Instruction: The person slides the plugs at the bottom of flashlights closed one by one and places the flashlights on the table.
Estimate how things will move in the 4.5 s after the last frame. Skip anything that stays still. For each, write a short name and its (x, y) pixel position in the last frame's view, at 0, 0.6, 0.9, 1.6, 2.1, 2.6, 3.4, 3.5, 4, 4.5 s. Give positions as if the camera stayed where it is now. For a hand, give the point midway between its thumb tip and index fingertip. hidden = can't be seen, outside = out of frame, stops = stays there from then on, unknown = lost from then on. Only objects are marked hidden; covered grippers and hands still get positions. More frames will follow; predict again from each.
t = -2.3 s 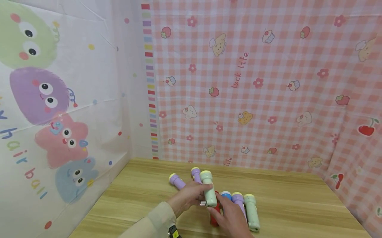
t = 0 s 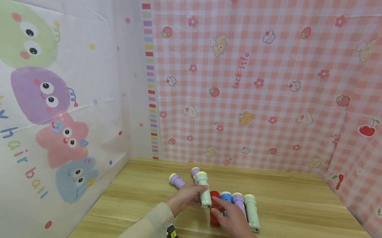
pale green flashlight: (204, 190) (203, 191) (203, 191) (202, 191) (202, 192) (202, 192) (202, 194) (202, 194) (202, 196) (203, 200)
left hand: (205, 186) (204, 186) (204, 186) (203, 186) (203, 187) (202, 188) (203, 189) (203, 189) (203, 191) (205, 195)
right hand: (209, 200) (215, 199) (218, 200) (226, 205) (226, 208) stops

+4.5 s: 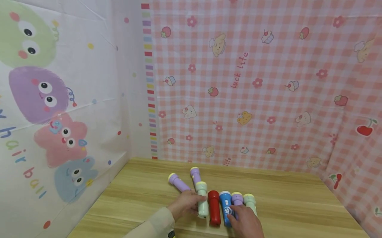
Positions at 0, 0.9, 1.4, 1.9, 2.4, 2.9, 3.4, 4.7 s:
pale green flashlight: (202, 200) (203, 205) (204, 206) stops
left hand: (204, 195) (204, 200) (204, 201) (202, 202) (201, 201) (200, 201) (194, 196) (195, 196)
right hand: (226, 208) (233, 201) (234, 205) (233, 206) unknown

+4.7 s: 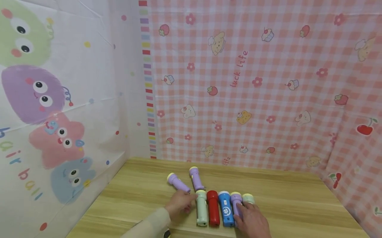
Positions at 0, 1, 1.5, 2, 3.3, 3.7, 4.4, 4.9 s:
purple flashlight with yellow rim: (178, 184) (178, 184) (180, 184) (180, 188) (180, 190) (181, 190) (189, 190) (192, 191)
left hand: (194, 196) (174, 181) (176, 180) (181, 180) (179, 183) (181, 184) (189, 184) (192, 183)

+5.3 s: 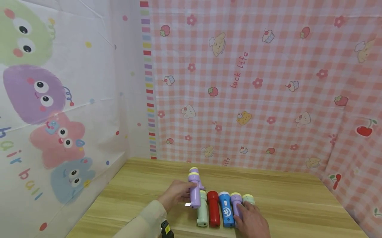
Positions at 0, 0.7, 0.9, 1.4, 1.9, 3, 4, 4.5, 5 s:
purple flashlight with yellow rim: (195, 191) (197, 190) (198, 190) (201, 190) (206, 191) (209, 192) (202, 188) (196, 188) (192, 190)
left hand: (194, 183) (196, 183) (197, 183) (200, 183) (205, 183) (208, 185) (201, 182) (196, 181) (192, 184)
right hand: (233, 208) (232, 203) (229, 201) (220, 199) (211, 199) (208, 200) (212, 199) (214, 199) (220, 200)

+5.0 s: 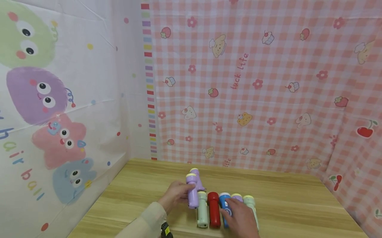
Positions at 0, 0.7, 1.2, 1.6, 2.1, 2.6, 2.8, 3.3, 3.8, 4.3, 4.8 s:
purple flashlight with yellow rim: (192, 191) (189, 203) (190, 205) stops
purple flashlight with yellow rim: (198, 179) (198, 179) (198, 179) (198, 179) (198, 179) (198, 179) (198, 179) (203, 177) (206, 175) (206, 173) (204, 169)
left hand: (193, 185) (189, 195) (190, 197) (188, 197) (185, 191) (187, 180) (188, 178) (194, 174) (196, 175) (196, 177) (195, 173)
right hand: (220, 201) (230, 205) unknown

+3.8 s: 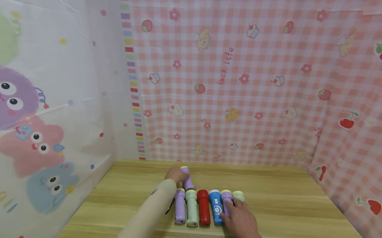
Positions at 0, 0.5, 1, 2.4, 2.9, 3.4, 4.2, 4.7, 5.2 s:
purple flashlight with yellow rim: (187, 178) (187, 178) (183, 173) (192, 173) (189, 174) (186, 176) (188, 179) (191, 180) (198, 182)
left hand: (185, 174) (186, 175) (184, 171) (191, 171) (192, 169) (190, 171) (189, 175) (190, 176) (196, 178)

